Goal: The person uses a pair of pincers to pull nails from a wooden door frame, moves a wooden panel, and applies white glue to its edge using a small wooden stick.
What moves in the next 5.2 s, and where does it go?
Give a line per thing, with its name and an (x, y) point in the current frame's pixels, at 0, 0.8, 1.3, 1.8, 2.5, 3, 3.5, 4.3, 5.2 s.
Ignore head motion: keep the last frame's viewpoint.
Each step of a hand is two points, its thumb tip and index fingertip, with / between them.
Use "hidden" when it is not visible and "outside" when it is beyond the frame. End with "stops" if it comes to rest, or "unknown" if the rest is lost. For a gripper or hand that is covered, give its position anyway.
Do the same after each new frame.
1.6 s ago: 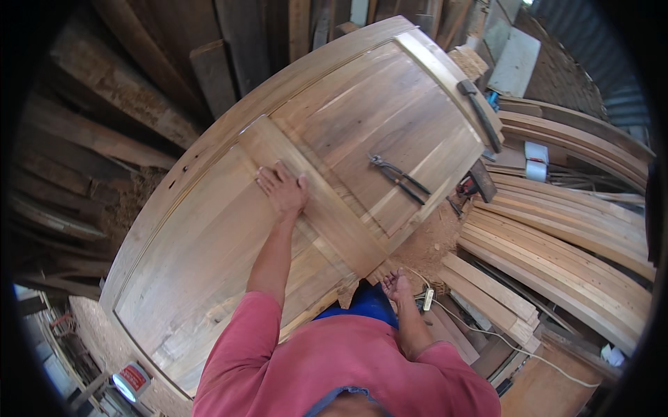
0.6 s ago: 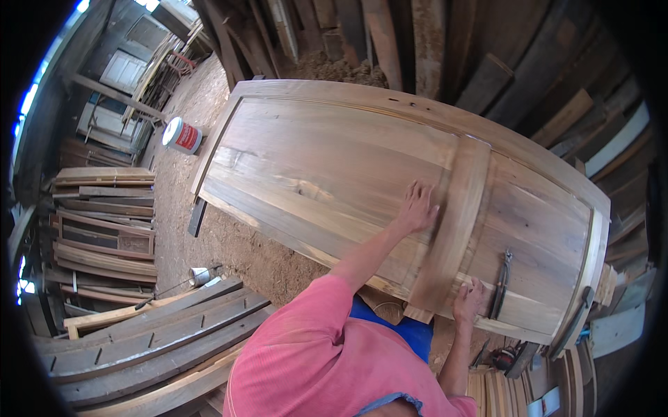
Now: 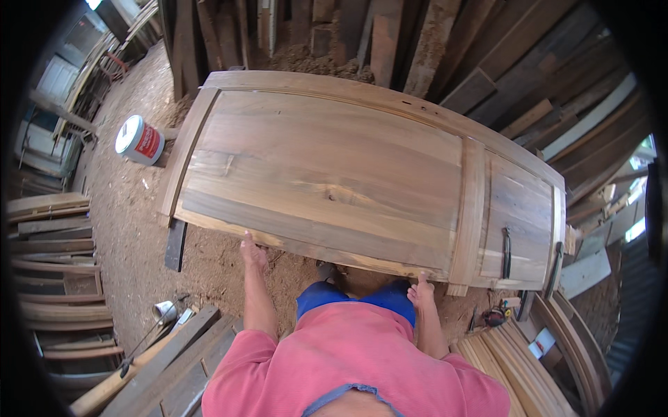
large wooden panel: (322, 175) (326, 174) (330, 183) (325, 184) (317, 199) (320, 194) (322, 194) (316, 205) (322, 219)
left hand: (249, 230)/(254, 230) (242, 226)/(244, 224) (235, 230)/(235, 226) (233, 224)/(239, 222) (233, 241)/(236, 237) (229, 243)/(238, 239) (223, 238)/(231, 237) (228, 249)/(231, 243) (223, 261)/(230, 256)
right hand: (424, 275)/(421, 282) (435, 273)/(427, 271) (425, 281)/(419, 280) (430, 280)/(421, 279) (431, 292)/(424, 290) (426, 293)/(417, 291) (423, 292)/(414, 288) (431, 304)/(425, 300) (424, 317)/(419, 314)

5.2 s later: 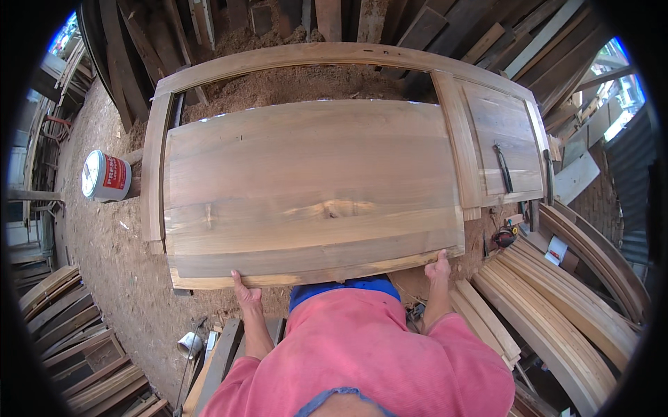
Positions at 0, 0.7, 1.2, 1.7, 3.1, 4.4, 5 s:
large wooden panel: (313, 191) (310, 200) (305, 199) (305, 216) (303, 220) (293, 242) (289, 255)
left hand: (232, 271)/(237, 264) (233, 281)/(237, 274) (239, 279)/(241, 273) (238, 295)/(239, 288) (240, 306)/(244, 297) (253, 322)/(253, 314) (252, 336)/(252, 327)
right hand: (444, 251)/(438, 249) (440, 257)/(434, 255) (443, 253)/(435, 254) (441, 270)/(434, 269) (362, 142)/(366, 133) (344, 148)/(349, 142) (352, 166)/(354, 163)

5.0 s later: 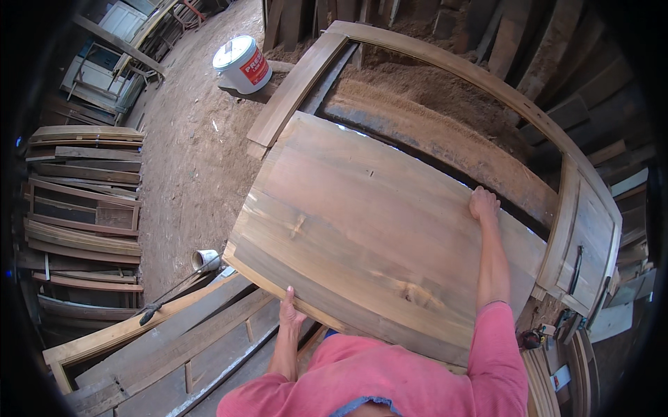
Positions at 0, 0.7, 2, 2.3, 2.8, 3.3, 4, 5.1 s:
large wooden panel: (384, 238) (378, 245) (391, 235) (409, 199) (453, 156) (439, 120) (472, 102) (487, 113)
left hand: (293, 288)/(296, 280) (284, 294)/(290, 286) (281, 271)/(290, 261) (296, 244)/(303, 236) (324, 217)/(328, 214) (333, 188)/(336, 185) (359, 130)/(357, 135) (388, 137)/(384, 144)
right hand: (478, 195)/(479, 194) (474, 207)/(476, 206) (498, 185)/(500, 181) (506, 146)/(508, 145) (500, 113)/(501, 116) (508, 99)/(511, 103) (529, 109)/(531, 115) (535, 120)/(539, 124)

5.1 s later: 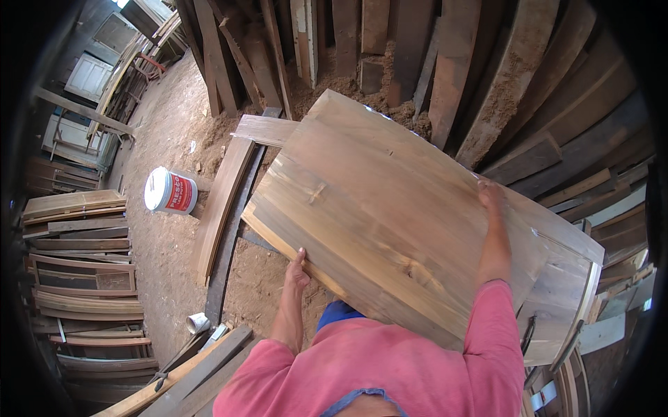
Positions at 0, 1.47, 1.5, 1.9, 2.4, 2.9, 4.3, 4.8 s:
large wooden panel: (395, 221) (316, 200) stops
small wooden glue stick: (152, 183) (152, 183) (152, 183) (162, 196) (170, 167) (150, 168) (160, 192) (172, 208)
white round bucket lid: (157, 189) (157, 189) (157, 189) (157, 189) (163, 189) (153, 189) (172, 190) (167, 196)
left hand: (302, 250)/(305, 248) (171, 247)/(172, 248) (173, 250)/(174, 251) (163, 247)/(164, 246) (147, 198)/(155, 196) (140, 200)/(148, 198) (175, 203)/(179, 206) (171, 216)/(175, 217)
right hand: (478, 182)/(485, 182) (155, 188)/(151, 189) (153, 187)/(149, 189) (159, 180)/(159, 179) (174, 177)/(181, 172) (155, 179)/(160, 179) (160, 193)/(163, 189) (181, 205)/(183, 203)

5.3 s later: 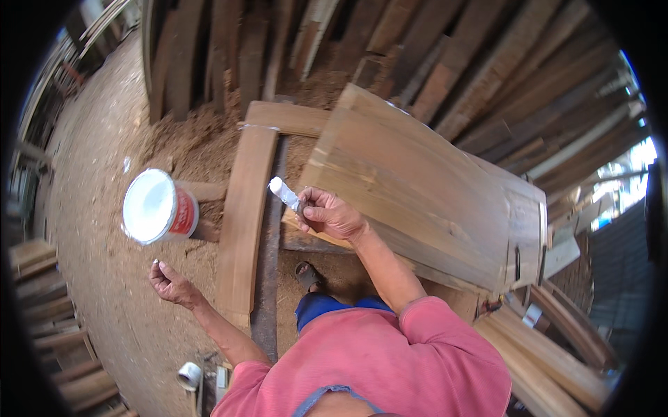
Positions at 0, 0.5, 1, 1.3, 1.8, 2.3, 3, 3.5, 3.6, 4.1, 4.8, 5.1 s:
large wooden panel: (417, 193) (417, 193) (417, 193) (417, 193) (418, 214) (419, 210) (439, 208) (468, 194) (478, 193) (508, 216) (513, 221) (512, 221)
small wooden glue stick: (287, 196) (492, 251) (518, 305) (529, 306) (528, 299) (520, 302) (533, 284) (537, 280) (537, 279) (539, 279) (555, 265) (558, 263)
left hand: (162, 263)/(158, 261) (391, 197)/(388, 189) (474, 250)/(479, 240) (481, 224)/(488, 210) (479, 180)/(479, 164) (485, 175)/(478, 169) (508, 163)/(500, 157) (540, 159)/(531, 150) (548, 163)/(540, 154) (580, 208)/(576, 201) (584, 227)/(583, 223) (583, 227)/(583, 223)
right hand: (308, 211)/(301, 203) (483, 264)/(482, 257) (511, 312)/(513, 308) (522, 313)/(523, 309) (521, 295)/(519, 299) (516, 300)/(512, 303) (527, 290)/(526, 289) (530, 287)/(530, 283) (530, 286)/(531, 283) (532, 287)/(531, 282) (547, 272)/(546, 266) (551, 272)/(549, 266)

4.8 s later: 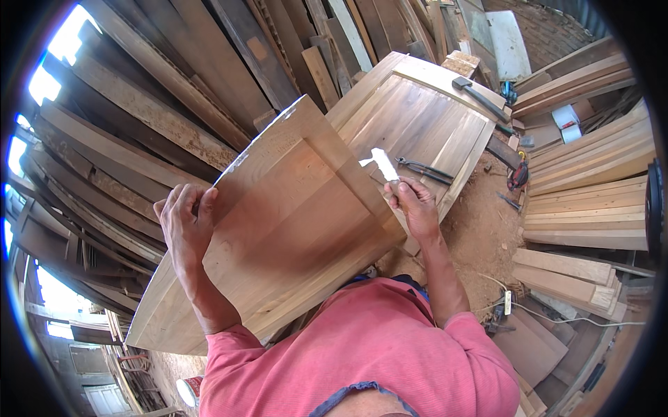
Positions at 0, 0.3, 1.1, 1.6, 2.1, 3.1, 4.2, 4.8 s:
small wooden glue stick: (386, 168) (379, 167) (362, 151) (352, 131) (345, 115) (346, 136) (383, 185) (388, 196)
left hand: (213, 190)/(202, 199) (215, 191)/(203, 200) (215, 192)/(204, 202) (215, 192)/(205, 202) (216, 192)/(207, 202) (213, 212)/(200, 223) (208, 209)/(196, 220) (204, 212)/(193, 226)
right hand: (397, 188)/(388, 182) (395, 184)/(385, 181) (379, 172)/(371, 164) (369, 160)/(363, 150) (365, 143)/(357, 134) (372, 150)/(358, 148) (400, 199)/(390, 197) (403, 209)/(394, 209)

